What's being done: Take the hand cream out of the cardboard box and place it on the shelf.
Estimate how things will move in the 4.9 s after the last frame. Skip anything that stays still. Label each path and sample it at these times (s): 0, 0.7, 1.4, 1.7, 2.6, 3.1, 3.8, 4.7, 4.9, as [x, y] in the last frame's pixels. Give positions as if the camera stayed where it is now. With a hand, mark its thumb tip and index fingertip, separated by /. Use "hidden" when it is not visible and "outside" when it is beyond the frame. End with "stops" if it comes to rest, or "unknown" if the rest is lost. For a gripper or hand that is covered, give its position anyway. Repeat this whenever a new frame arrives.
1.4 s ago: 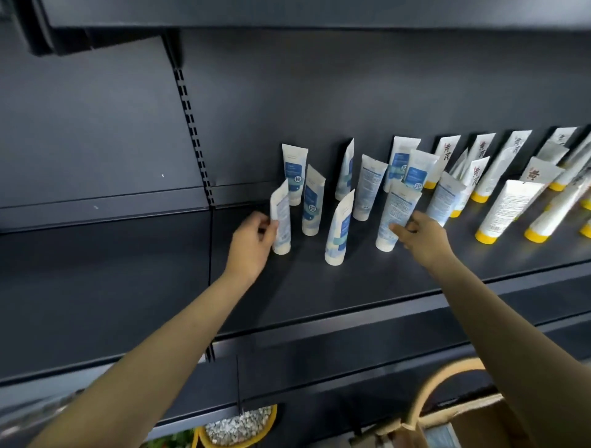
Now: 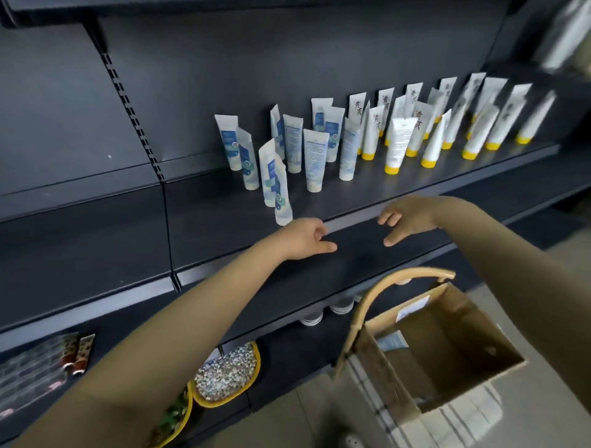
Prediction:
white and blue hand cream tube: [392, 342] [392, 342] [392, 342] [400, 345] [399, 350] [412, 349] [403, 226] [333, 172] [332, 177]
white and blue hand cream tube: hidden [423, 407] [423, 407] [430, 407] [410, 392] [453, 355] [463, 228] [387, 164] [380, 160]
left hand: [338, 246]/[326, 232] [449, 308]/[440, 298] [406, 356]/[406, 340] [400, 347]/[400, 331] [402, 345]/[401, 337] [414, 342]/[417, 334] [404, 217]/[404, 202] [331, 165]/[328, 150] [330, 168]/[326, 155]
right hand: [382, 244]/[379, 224] [499, 341]/[497, 319] [439, 376]/[442, 369] [435, 383]/[441, 377] [423, 374]/[422, 371] [459, 339]/[457, 337] [474, 210]/[471, 212] [400, 140]/[397, 137] [389, 137]/[385, 137]

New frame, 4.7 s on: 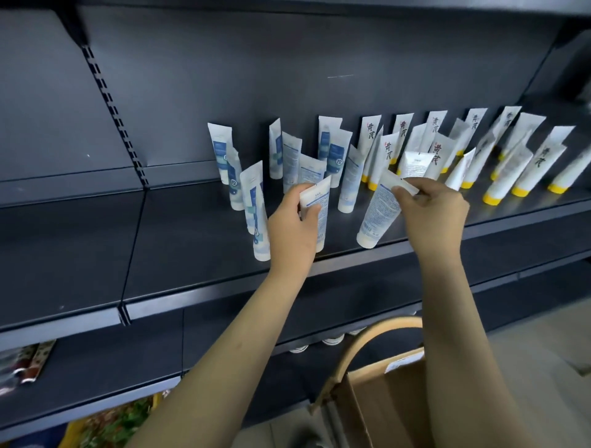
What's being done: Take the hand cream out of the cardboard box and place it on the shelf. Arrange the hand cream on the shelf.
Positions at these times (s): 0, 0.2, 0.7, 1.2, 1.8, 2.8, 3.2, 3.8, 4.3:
white and blue hand cream tube: [383, 210] [378, 200] [370, 197] [368, 198] [368, 195] [368, 195] hidden hidden hidden
left hand: [316, 204]/[315, 185] [317, 204]/[314, 188] [326, 200]/[320, 181] [332, 195]/[318, 169] [398, 191]/[391, 158] outside outside outside outside
right hand: [402, 185]/[399, 180] [391, 176]/[388, 175] [375, 174]/[376, 174] [367, 181]/[378, 174] [441, 210]/[433, 187] outside outside outside outside

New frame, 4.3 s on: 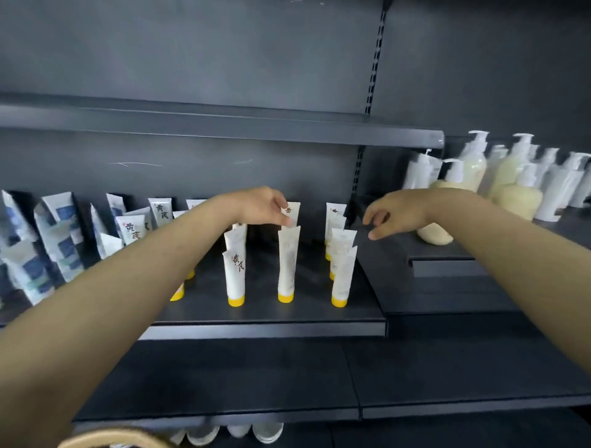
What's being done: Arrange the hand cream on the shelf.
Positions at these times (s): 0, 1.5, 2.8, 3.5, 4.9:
left hand: [294, 221]/[288, 208] [290, 213]/[286, 217] [289, 208]/[288, 209] [286, 212]/[287, 209] [292, 228]/[305, 228]
right hand: [366, 236]/[362, 224] [336, 214]/[329, 209] [334, 209]/[333, 209] [338, 216]/[336, 210] [334, 228]/[337, 229]

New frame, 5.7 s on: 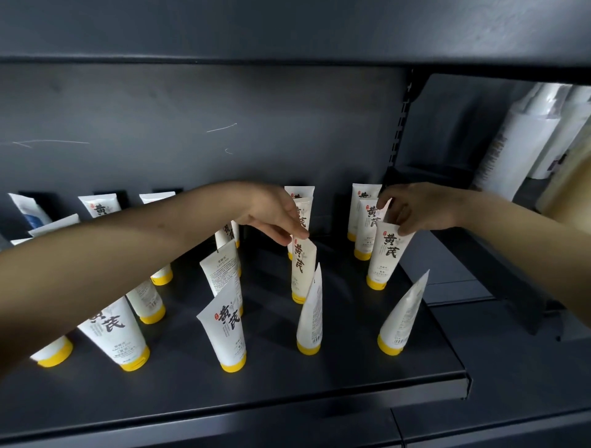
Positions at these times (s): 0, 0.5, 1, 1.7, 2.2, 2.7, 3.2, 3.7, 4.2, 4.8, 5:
white tube with yellow cap: [303, 268] [305, 260] [302, 256] [305, 257] [304, 258] [304, 259] [306, 253] stops
white tube with yellow cap: [402, 316] [402, 316] [402, 316] [402, 316] [402, 316] [402, 316] [399, 314] [409, 315] [412, 306] stops
white tube with yellow cap: [310, 312] [310, 312] [310, 312] [310, 312] [310, 312] [310, 312] [316, 318] [321, 324] [314, 314] [320, 324] [319, 316]
left hand: [308, 235]/[304, 233] [310, 227]/[291, 228] [307, 228]/[298, 226] [305, 233]/[306, 231] [306, 237]/[307, 231] [303, 237]/[312, 223] [334, 283]/[331, 278] [331, 304]/[319, 294] [321, 295]/[312, 284] [324, 301]/[318, 291] [323, 292]/[316, 280]
right hand: [401, 236]/[378, 214] [398, 230]/[385, 222] [393, 236]/[386, 225] [391, 229]/[383, 221] [393, 234]/[381, 220] [404, 240]/[393, 227] [399, 282]/[409, 286] [419, 298]/[405, 275] [427, 288]/[408, 274] stops

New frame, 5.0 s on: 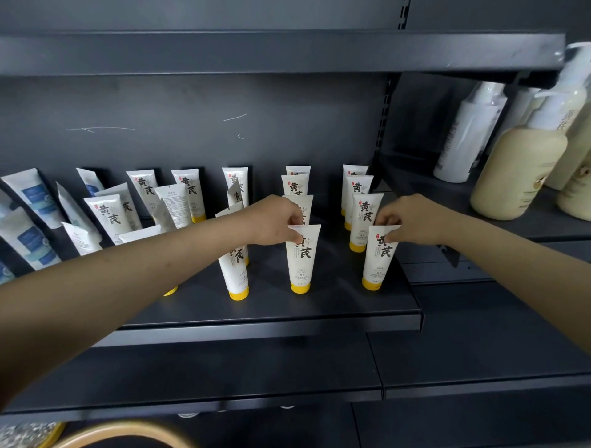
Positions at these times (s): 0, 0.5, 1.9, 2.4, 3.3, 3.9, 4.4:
white tube with yellow cap: [379, 257] [380, 257] [358, 263] stops
white tube with yellow cap: [235, 268] [235, 268] [244, 264] [246, 262] [240, 263] stops
white tube with yellow cap: hidden hidden [222, 237] [222, 232] [228, 226] stops
left hand: [303, 236]/[299, 228] [304, 239]/[304, 230] [227, 218]/[234, 206] [221, 206]/[226, 204] [225, 199]/[232, 198] [161, 188]/[173, 182] [156, 206]/[165, 201]
right hand: [385, 238]/[375, 227] [381, 236]/[372, 225] [225, 236]/[225, 233] [229, 239]/[228, 233] [224, 234]/[225, 223] [228, 184]/[225, 176] [224, 189]/[226, 185]

